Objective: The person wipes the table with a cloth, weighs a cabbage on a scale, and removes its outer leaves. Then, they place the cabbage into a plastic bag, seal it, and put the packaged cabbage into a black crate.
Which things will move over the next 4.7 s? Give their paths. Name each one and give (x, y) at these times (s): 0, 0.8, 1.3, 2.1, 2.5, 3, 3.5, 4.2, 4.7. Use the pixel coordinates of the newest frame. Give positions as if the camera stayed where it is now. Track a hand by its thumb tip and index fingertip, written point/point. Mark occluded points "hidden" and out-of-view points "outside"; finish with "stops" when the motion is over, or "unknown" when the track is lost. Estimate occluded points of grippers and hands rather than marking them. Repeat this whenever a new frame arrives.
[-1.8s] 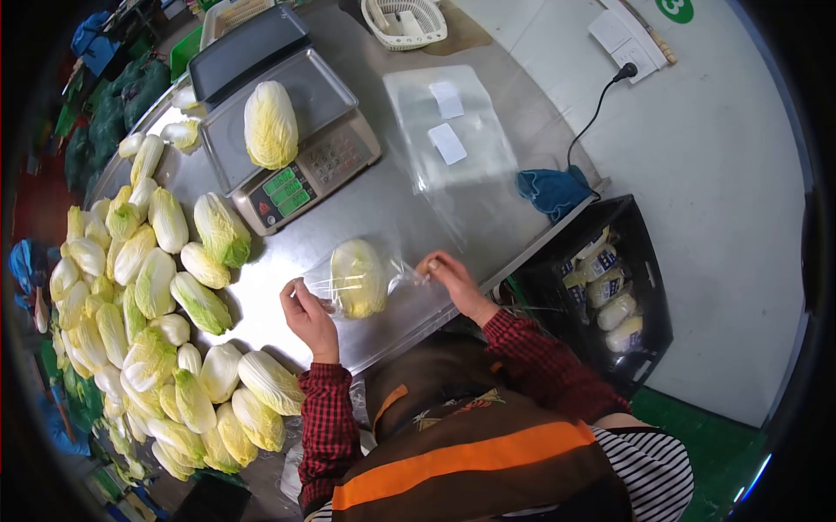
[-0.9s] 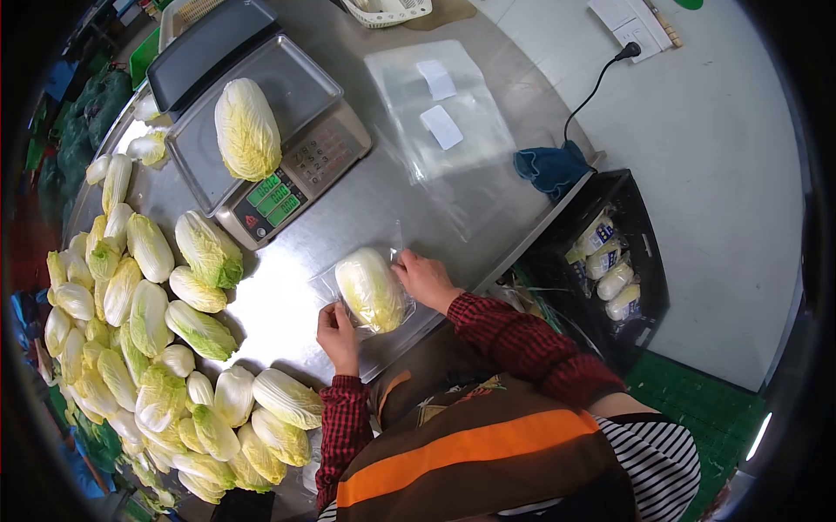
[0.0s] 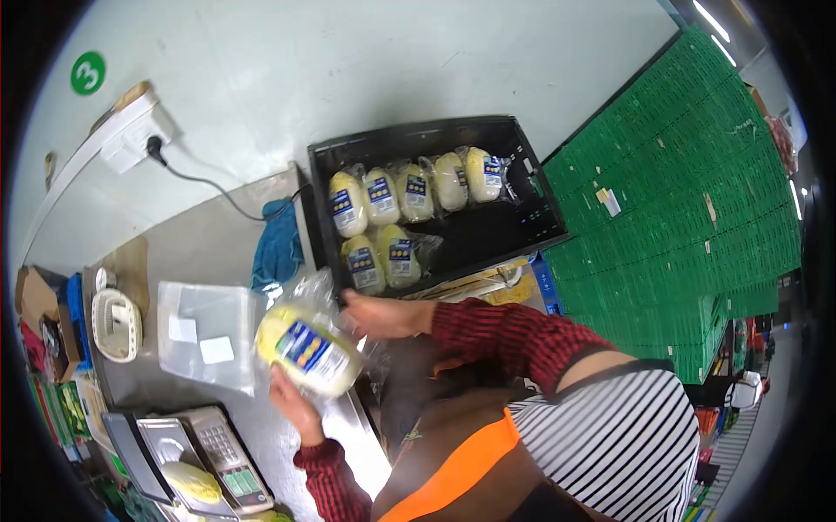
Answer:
napa cabbage in labeled clear bag: (308, 350) (431, 246) (420, 252) stops
large pale yellow napa cabbage: (191, 482) (191, 482) (191, 482) (192, 480) (207, 496) (245, 504) (270, 509) outside (301, 508)
outer cabbage leaf: hidden hidden hidden hidden hidden hidden (299, 466) (272, 477) outside
left hand: (277, 366)/(295, 363) (398, 324)/(386, 321) (375, 396)/(358, 387) (185, 493)/(192, 482) (211, 518)/(204, 497) (239, 509)/(225, 500) (260, 511)/(245, 506) outside outside/(285, 501)
right hand: (343, 324)/(329, 326) (430, 258)/(433, 259) (357, 234)/(353, 221) (190, 478)/(186, 459) (193, 480)/(202, 498) (256, 504)/(233, 476) (274, 503)/(270, 482) outside/(253, 512) (243, 502)/(247, 493)

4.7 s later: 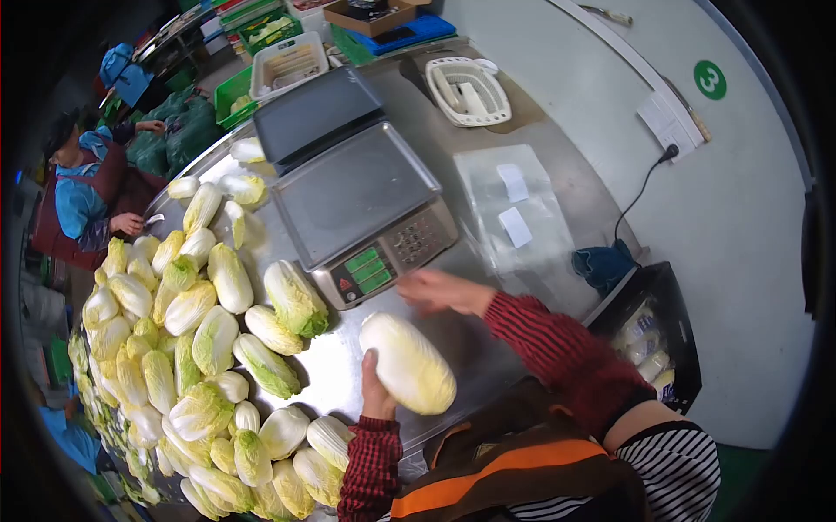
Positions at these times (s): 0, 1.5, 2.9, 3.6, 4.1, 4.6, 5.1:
large pale yellow napa cabbage: (408, 363) (566, 304) (437, 337) (428, 356) (452, 362) (457, 373) (454, 369)
clear plastic bag with label: (515, 213) (555, 241) (436, 321) (424, 347) (443, 360) (450, 370) (446, 364)
left hand: (369, 352)/(389, 336) (579, 295)/(582, 291) (471, 387)/(475, 377) (438, 417)/(431, 411) (449, 432)/(445, 433) (447, 448)/(454, 449) (446, 449)/(452, 443)
right hand: (400, 292)/(394, 290) (569, 320)/(570, 304) (456, 366)/(453, 348) (441, 362)/(434, 348) (468, 369)/(459, 356) (473, 456)/(473, 450) (550, 441)/(550, 436)

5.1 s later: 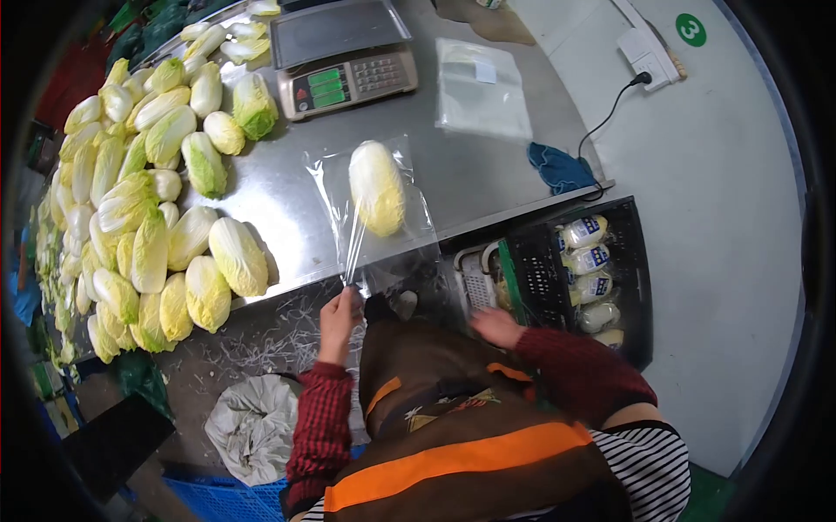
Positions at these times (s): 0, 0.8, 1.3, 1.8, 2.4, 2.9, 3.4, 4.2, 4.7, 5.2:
large pale yellow napa cabbage: (376, 188) (404, 189) (391, 210) (426, 197) (611, 355) (586, 331) hidden hidden hidden hidden
clear plastic bag with label: (374, 209) (399, 194) (390, 211) (427, 200) (610, 355) (586, 331) hidden hidden hidden hidden
white and yellow napa cabbage: (205, 43) (205, 43) (205, 43) (205, 43) (205, 43) (205, 43) (205, 43) (205, 43) (209, 36) outside
left hand: (345, 289)/(354, 290) (332, 233)/(328, 232) (333, 247)/(339, 238) (394, 180)/(396, 181) (562, 261)/(558, 264) (504, 250)/(504, 255) (407, 193)/(408, 198) (226, 43)/(209, 38) (217, 44)/(201, 31) outside
right hand: (470, 334)/(471, 328) (469, 202)/(468, 212) (427, 227)/(426, 197) (446, 192)/(439, 191) (606, 345)/(606, 355) (578, 345)/(570, 342) (625, 277)/(632, 273) (371, 203)/(380, 167) (365, 196)/(376, 158) (365, 202)/(380, 164)

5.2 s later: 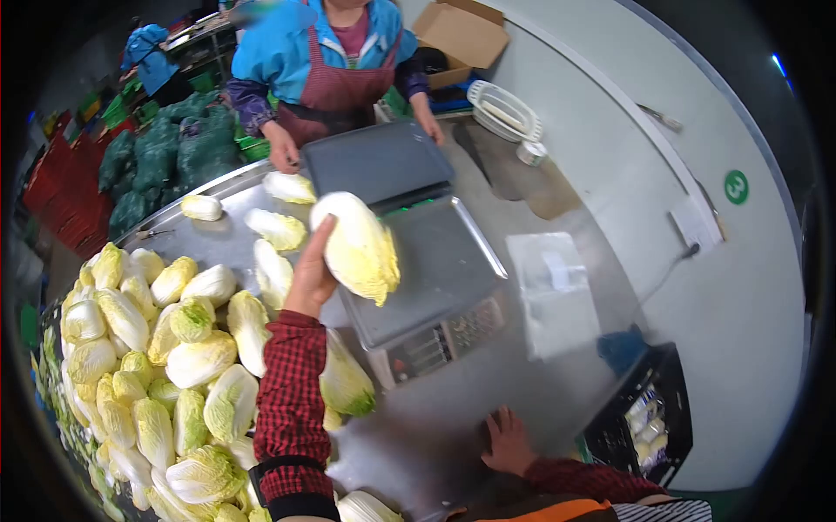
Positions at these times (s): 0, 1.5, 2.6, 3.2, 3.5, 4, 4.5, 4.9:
white and yellow napa cabbage: (355, 245) (498, 334) (613, 378) (606, 384) (589, 403) (531, 413) (521, 432) (521, 407)
clear plastic bag with label: (551, 294) (551, 294) (559, 291) (621, 357) (594, 383) (517, 420) (512, 428) (509, 418)
left hand: (328, 218)/(347, 215) (515, 317)/(492, 307) (566, 327)/(564, 323) (623, 402)/(623, 399) (602, 446)/(609, 412) (511, 482)/(490, 467) (520, 479)/(473, 455) (506, 486)/(497, 486)
right hand: (485, 453)/(492, 418) (580, 416)/(569, 398) (630, 386)/(614, 368) (601, 414)/(623, 381) (591, 421)/(600, 398) (521, 435)/(554, 407) (516, 457)/(544, 428) (511, 436)/(543, 403)

